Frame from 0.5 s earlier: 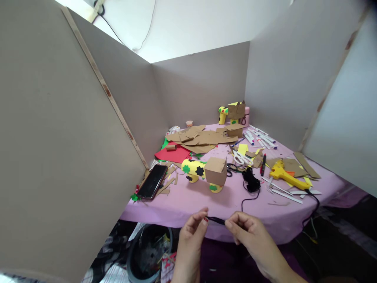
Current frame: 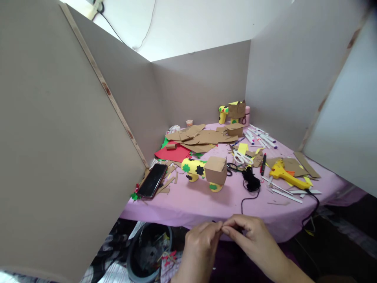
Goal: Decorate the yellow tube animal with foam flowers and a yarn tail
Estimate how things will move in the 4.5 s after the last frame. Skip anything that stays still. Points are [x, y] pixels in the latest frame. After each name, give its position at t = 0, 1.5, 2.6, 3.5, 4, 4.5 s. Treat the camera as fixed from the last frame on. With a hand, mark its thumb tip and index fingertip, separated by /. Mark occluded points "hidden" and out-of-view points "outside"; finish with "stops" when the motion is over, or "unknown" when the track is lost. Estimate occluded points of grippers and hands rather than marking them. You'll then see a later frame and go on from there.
black yarn bundle: [221, 226] [219, 225] [223, 215] [227, 224] [224, 223] [222, 223]
left hand: [223, 231]/[230, 229] [215, 218]/[217, 222] [209, 216]/[210, 211] [223, 230]/[230, 217] [222, 224]/[228, 224] [222, 219]/[220, 226]
right hand: [222, 227]/[222, 236] [222, 220]/[224, 239] [230, 215]/[234, 228] [225, 217]/[233, 233] [227, 217]/[229, 231] [230, 216]/[233, 227]

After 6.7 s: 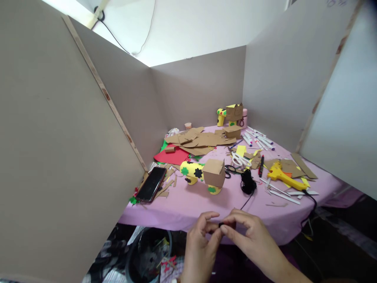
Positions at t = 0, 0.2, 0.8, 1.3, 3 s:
black yarn bundle: [221, 225] [221, 226] [220, 225] [213, 217] [205, 211]
black-handled scissors: [230, 169] [230, 169] [230, 169] [230, 169] [228, 158]
left hand: [220, 228]/[218, 216] [222, 228]/[225, 221] [220, 218]/[221, 223] [216, 212]/[213, 216] [209, 204]/[203, 210]
right hand: [221, 227]/[222, 233] [222, 225]/[224, 236] [215, 233]/[214, 234] [222, 223]/[227, 239] [226, 160]/[227, 157]

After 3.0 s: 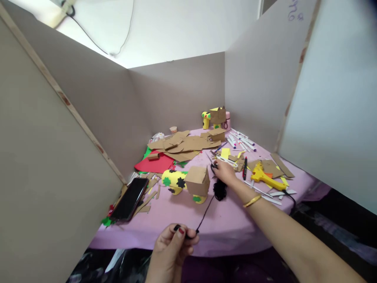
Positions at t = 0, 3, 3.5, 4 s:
black yarn bundle: [186, 233] [195, 242] stops
left hand: [190, 225]/[184, 231] [193, 233]/[191, 237] [195, 234]/[193, 239] [195, 231]/[191, 237]

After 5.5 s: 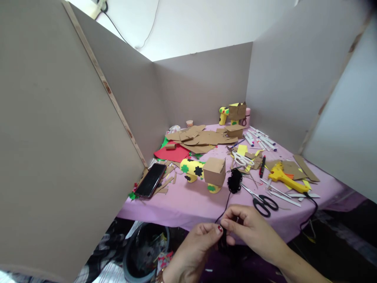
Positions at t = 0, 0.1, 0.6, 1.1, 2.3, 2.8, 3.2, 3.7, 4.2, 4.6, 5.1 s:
black yarn bundle: [223, 236] [222, 235] [214, 226] [210, 221] [199, 204] [201, 204] [204, 206] [214, 212] [215, 213] [218, 214] [221, 218]
black-handled scissors: [260, 200] [260, 200] [260, 200] [260, 200] hidden hidden hidden [232, 237] [238, 238] stops
left hand: [223, 226]/[231, 244] [224, 226]/[228, 243] [213, 217]/[216, 216] [209, 210]/[211, 213] [193, 196]/[195, 199] [196, 195]/[199, 195] [201, 199]/[205, 197] [208, 212]/[209, 215] [208, 213]/[209, 216] [212, 214]/[214, 218] [217, 219]/[222, 226]
right hand: [220, 222]/[223, 231] [219, 222]/[223, 230] [218, 228]/[215, 227] [243, 206]/[241, 199] unknown

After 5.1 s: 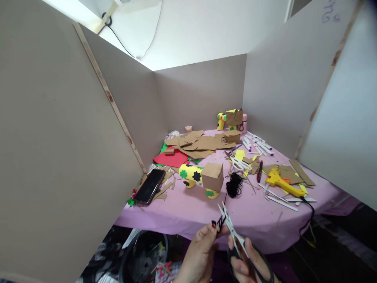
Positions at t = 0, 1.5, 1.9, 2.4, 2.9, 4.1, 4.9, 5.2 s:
black yarn bundle: [220, 223] [225, 239] [227, 233] [220, 243] [220, 257] [207, 228] [210, 236] [212, 239]
black-handled scissors: [237, 242] [259, 201] stops
left hand: [216, 225]/[221, 232] [219, 226]/[228, 234] [196, 229]/[195, 225] [220, 233]/[227, 243] [226, 249]/[228, 256] [204, 219]/[207, 220] [206, 224]/[209, 225] [212, 227]/[214, 230]
right hand: [246, 241]/[231, 250] [222, 221]/[229, 230] [225, 216]/[231, 225] [219, 231]/[224, 236] [218, 242]/[223, 245] [212, 257]/[215, 259] [217, 233]/[215, 238] [219, 233]/[221, 240]

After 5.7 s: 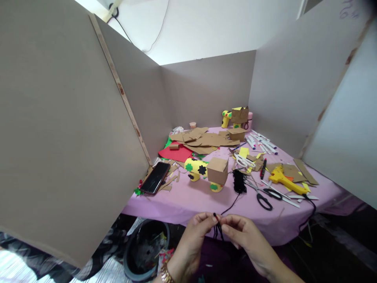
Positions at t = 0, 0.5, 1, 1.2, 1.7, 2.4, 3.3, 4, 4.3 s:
black yarn bundle: [218, 228] [218, 229] [218, 231] [217, 231] [218, 230] [214, 225] [215, 220] [215, 222] [216, 224]
left hand: [219, 219]/[219, 221] [220, 224]/[218, 229] [219, 226]/[219, 228] [219, 225]/[218, 227] [221, 226]/[218, 230] [216, 216]/[216, 218] [215, 215]/[215, 213] [216, 214]/[214, 218] [216, 214]/[216, 218]
right hand: [220, 224]/[221, 229] [222, 223]/[226, 231] [223, 226]/[227, 234] [224, 226]/[227, 234] [222, 224]/[226, 232] [223, 226]/[225, 235] [216, 229]/[214, 231] [219, 231]/[213, 235] [218, 228]/[224, 250]

